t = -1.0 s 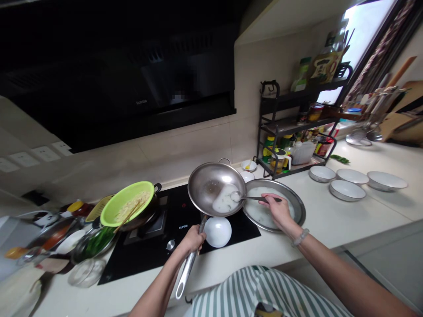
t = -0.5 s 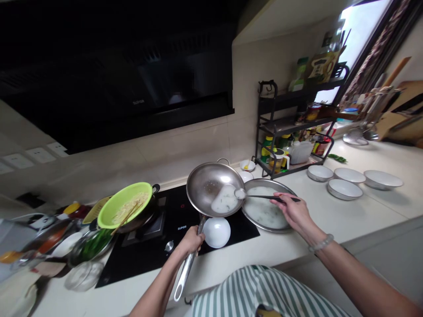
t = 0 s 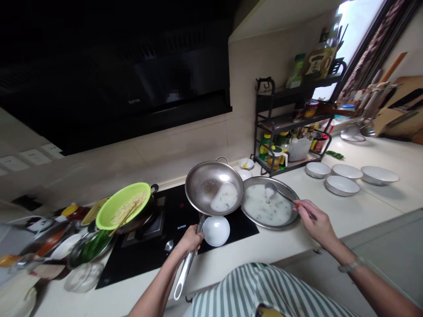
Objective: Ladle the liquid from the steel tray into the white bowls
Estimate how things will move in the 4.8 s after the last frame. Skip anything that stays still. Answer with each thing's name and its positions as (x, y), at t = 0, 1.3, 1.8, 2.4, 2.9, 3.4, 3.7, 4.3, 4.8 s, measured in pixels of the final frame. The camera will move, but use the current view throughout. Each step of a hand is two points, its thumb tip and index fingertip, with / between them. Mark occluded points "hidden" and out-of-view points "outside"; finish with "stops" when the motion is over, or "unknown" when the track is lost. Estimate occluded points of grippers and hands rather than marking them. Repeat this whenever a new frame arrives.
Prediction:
steel ladle with black handle: (288, 201) (248, 196) (250, 195) (274, 192) (288, 198) (262, 196) (249, 195) (246, 193) (250, 196)
right hand: (298, 207)/(293, 204) (257, 193)/(253, 193) (262, 192)/(261, 193) (288, 189)/(292, 192) (299, 216)/(291, 210) unknown

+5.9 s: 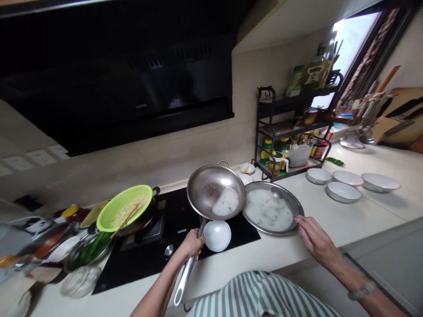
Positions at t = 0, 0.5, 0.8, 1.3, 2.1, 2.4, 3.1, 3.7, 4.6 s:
steel ladle with black handle: (290, 210) (250, 200) (247, 202) (251, 200) (257, 199) (287, 197) (283, 195) (247, 203) (252, 201)
right hand: (302, 227)/(295, 221) (258, 205)/(253, 204) (256, 200)/(252, 200) (262, 198)/(260, 198) (271, 196)/(272, 198) (301, 197)/(300, 200) (299, 202)/(293, 199) (253, 204)/(250, 204) (261, 197)/(262, 198)

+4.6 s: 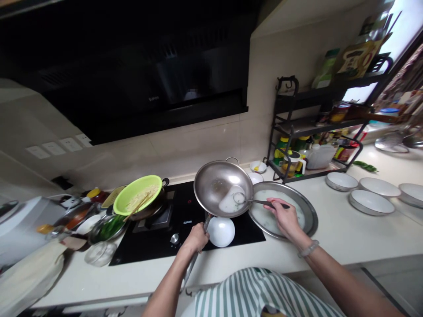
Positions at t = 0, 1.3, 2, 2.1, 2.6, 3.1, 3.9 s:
steel ladle with black handle: (260, 202) (284, 199) (256, 201) (257, 201) (260, 202) (296, 205) (275, 198)
right hand: (270, 199)/(270, 201) (295, 203)/(289, 202) (267, 198)/(265, 199) (268, 198)/(267, 200) (273, 199)/(274, 202) (314, 204)/(313, 208) (291, 201)/(287, 200)

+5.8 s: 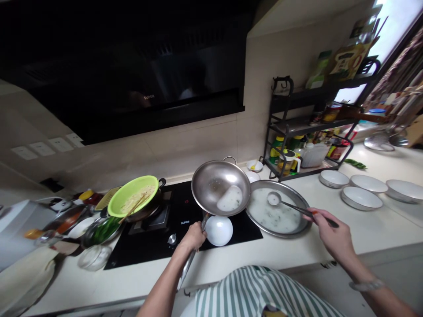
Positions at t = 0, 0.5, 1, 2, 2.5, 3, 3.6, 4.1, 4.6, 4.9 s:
steel ladle with black handle: hidden (300, 213) (253, 198) (256, 199) (266, 198) (299, 209) (279, 201) (250, 202) (255, 200) (257, 200)

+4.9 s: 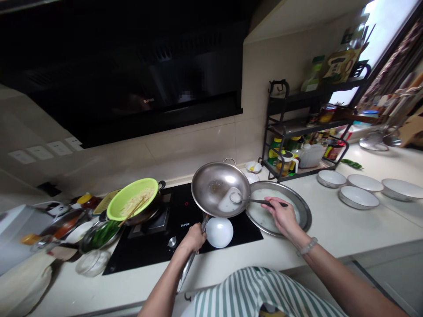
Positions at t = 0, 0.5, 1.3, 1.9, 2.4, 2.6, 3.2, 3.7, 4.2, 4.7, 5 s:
steel ladle with black handle: (256, 201) (293, 204) (290, 205) (248, 199) (254, 200) (255, 200) (295, 206) (296, 209) (253, 200) stops
right hand: (268, 198)/(269, 200) (308, 206)/(304, 206) (314, 213)/(307, 212) (256, 201)/(252, 200) (264, 197)/(264, 199) (267, 197)/(268, 200) (309, 212)/(304, 209) (309, 224)/(303, 219) (262, 206)/(256, 205) (265, 198)/(263, 200) (267, 198)/(266, 200)

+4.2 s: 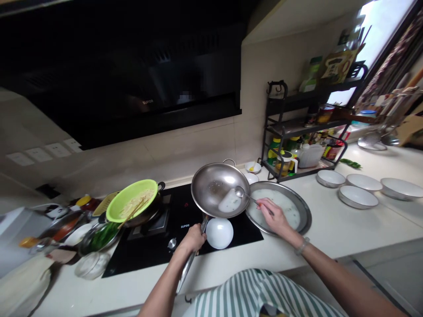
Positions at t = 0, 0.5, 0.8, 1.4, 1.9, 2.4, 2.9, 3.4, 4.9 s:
steel ladle with black handle: (253, 200) (254, 202) (255, 201) (291, 205) (298, 211) (270, 206) (248, 201) (255, 201) (252, 209)
right hand: (262, 206)/(256, 205) (264, 198)/(262, 200) (266, 198)/(266, 200) (309, 205)/(307, 207) (310, 237)/(301, 229) unknown

